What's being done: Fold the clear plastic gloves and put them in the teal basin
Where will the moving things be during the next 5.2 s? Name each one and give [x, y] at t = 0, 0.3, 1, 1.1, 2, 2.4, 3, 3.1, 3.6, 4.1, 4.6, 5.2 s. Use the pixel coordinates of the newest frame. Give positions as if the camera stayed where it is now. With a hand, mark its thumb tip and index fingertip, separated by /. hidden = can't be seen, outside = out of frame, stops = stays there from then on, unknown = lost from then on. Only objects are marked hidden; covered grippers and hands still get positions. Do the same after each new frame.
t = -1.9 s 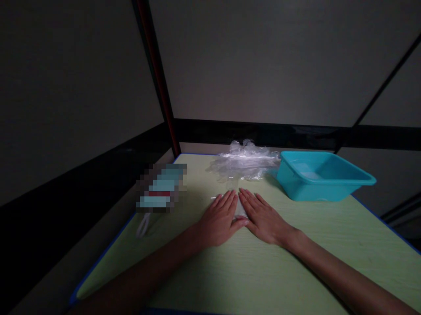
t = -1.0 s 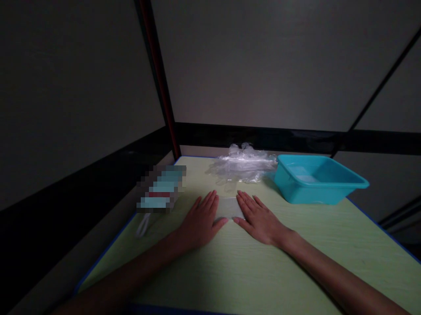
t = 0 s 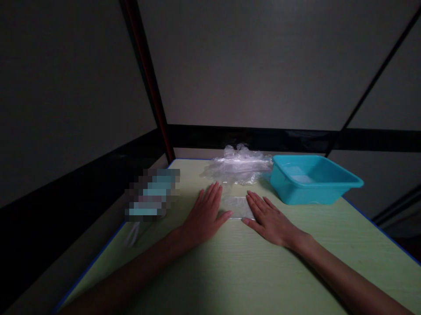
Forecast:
folded clear plastic glove: [236, 208] [236, 206] [240, 207] [241, 209] [244, 224] [243, 219] [242, 217] [243, 218] [242, 216] [246, 223] stops
left hand: [228, 214]/[222, 190] [221, 214]/[218, 192] [221, 210]/[220, 193] [220, 209]/[220, 194] [241, 255]/[252, 229] [250, 286]/[263, 241] [251, 284]/[263, 240] unknown
right hand: [244, 221]/[246, 197] [246, 221]/[248, 196] [262, 199]/[255, 196] [263, 199]/[257, 198] [265, 229]/[269, 228] [265, 240]/[270, 238] [264, 239]/[271, 238] [264, 240]/[271, 238] [263, 242]/[270, 238] [264, 243]/[271, 238] [265, 242]/[270, 238] [255, 243]/[259, 245]

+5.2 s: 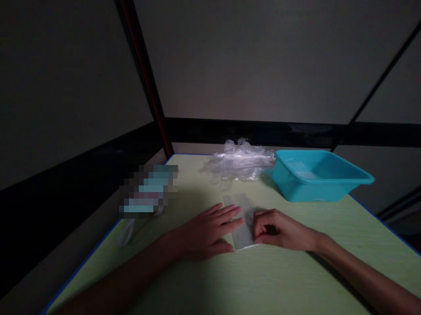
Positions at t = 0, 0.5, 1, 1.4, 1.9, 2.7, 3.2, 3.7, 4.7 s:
left hand: [235, 255]/[246, 222] [231, 243]/[241, 218] [227, 222]/[232, 204] [229, 229]/[237, 215] [229, 225]/[237, 216] [228, 220]/[234, 202] [226, 215]/[229, 194] [247, 282]/[261, 246] [238, 275]/[251, 230]
right hand: [256, 241]/[261, 244] [257, 241]/[262, 244] [258, 243]/[263, 246] [259, 244]/[265, 249] [259, 245]/[264, 248] [259, 245]/[263, 249] [262, 242]/[265, 247] [269, 253]/[270, 257] [270, 248]/[279, 255]

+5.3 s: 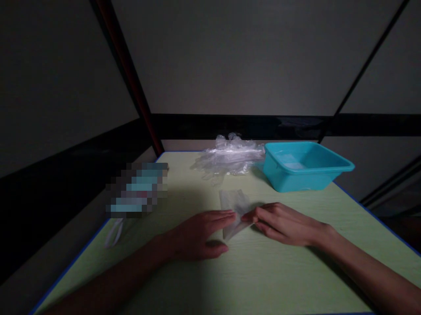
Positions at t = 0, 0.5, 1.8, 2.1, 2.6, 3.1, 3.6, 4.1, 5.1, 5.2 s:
folded clear plastic glove: [236, 212] [238, 205] [235, 204] [235, 204] [235, 204] [230, 204] [231, 206] [233, 207] stops
left hand: [225, 251]/[239, 220] [227, 218]/[233, 220] [226, 203]/[225, 205] [223, 203]/[220, 199] [222, 203]/[219, 200] [222, 202]/[219, 201] [227, 217]/[234, 199] [232, 226]/[234, 201] unknown
right hand: [258, 226]/[255, 229] [254, 202]/[256, 207] [244, 202]/[247, 191] [245, 200]/[248, 189] [248, 192]/[249, 187] [228, 237]/[224, 201] [231, 235]/[229, 197] [231, 235]/[231, 199] unknown

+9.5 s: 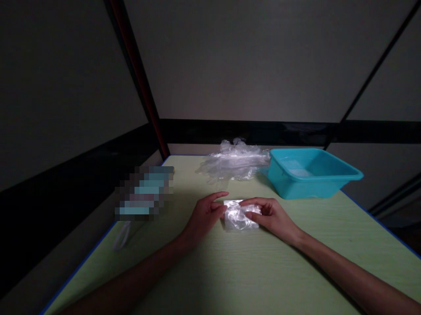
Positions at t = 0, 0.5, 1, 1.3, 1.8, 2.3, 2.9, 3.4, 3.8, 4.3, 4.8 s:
folded clear plastic glove: [241, 215] [242, 212] [242, 214] [241, 213] [242, 212] [242, 211] [241, 213] [243, 212] [247, 217] [249, 228] [241, 212]
left hand: [228, 207]/[229, 194] [231, 212]/[229, 189] [234, 218]/[236, 206] [234, 219]/[235, 203] [234, 218]/[233, 199] [235, 219]/[233, 197] [234, 220]/[232, 193] [239, 224]/[229, 189] [241, 223]/[237, 210] [238, 222]/[231, 234] [232, 210]/[227, 222]
right hand: [245, 216]/[239, 207] [245, 216]/[241, 203] [245, 219]/[240, 205] [245, 219]/[239, 202] [246, 219]/[239, 198] [247, 219]/[239, 196] [246, 219]/[239, 194] [249, 216]/[245, 187] [254, 215]/[247, 182] [251, 214]/[242, 188] [248, 220]/[241, 195]

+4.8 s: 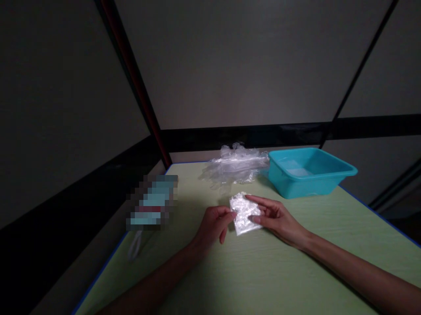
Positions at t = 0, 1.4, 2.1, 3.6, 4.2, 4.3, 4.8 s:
folded clear plastic glove: [246, 214] [291, 158] [322, 149] [302, 183] stops
left hand: [238, 212]/[234, 225] [260, 181]/[260, 183] [283, 167]/[279, 167] [271, 178]/[267, 174] stops
right hand: [253, 221]/[245, 198] [294, 155]/[286, 150] [328, 143]/[319, 140] [311, 180]/[293, 175] [311, 179]/[303, 182] [313, 176]/[303, 177] [304, 177]/[291, 172]

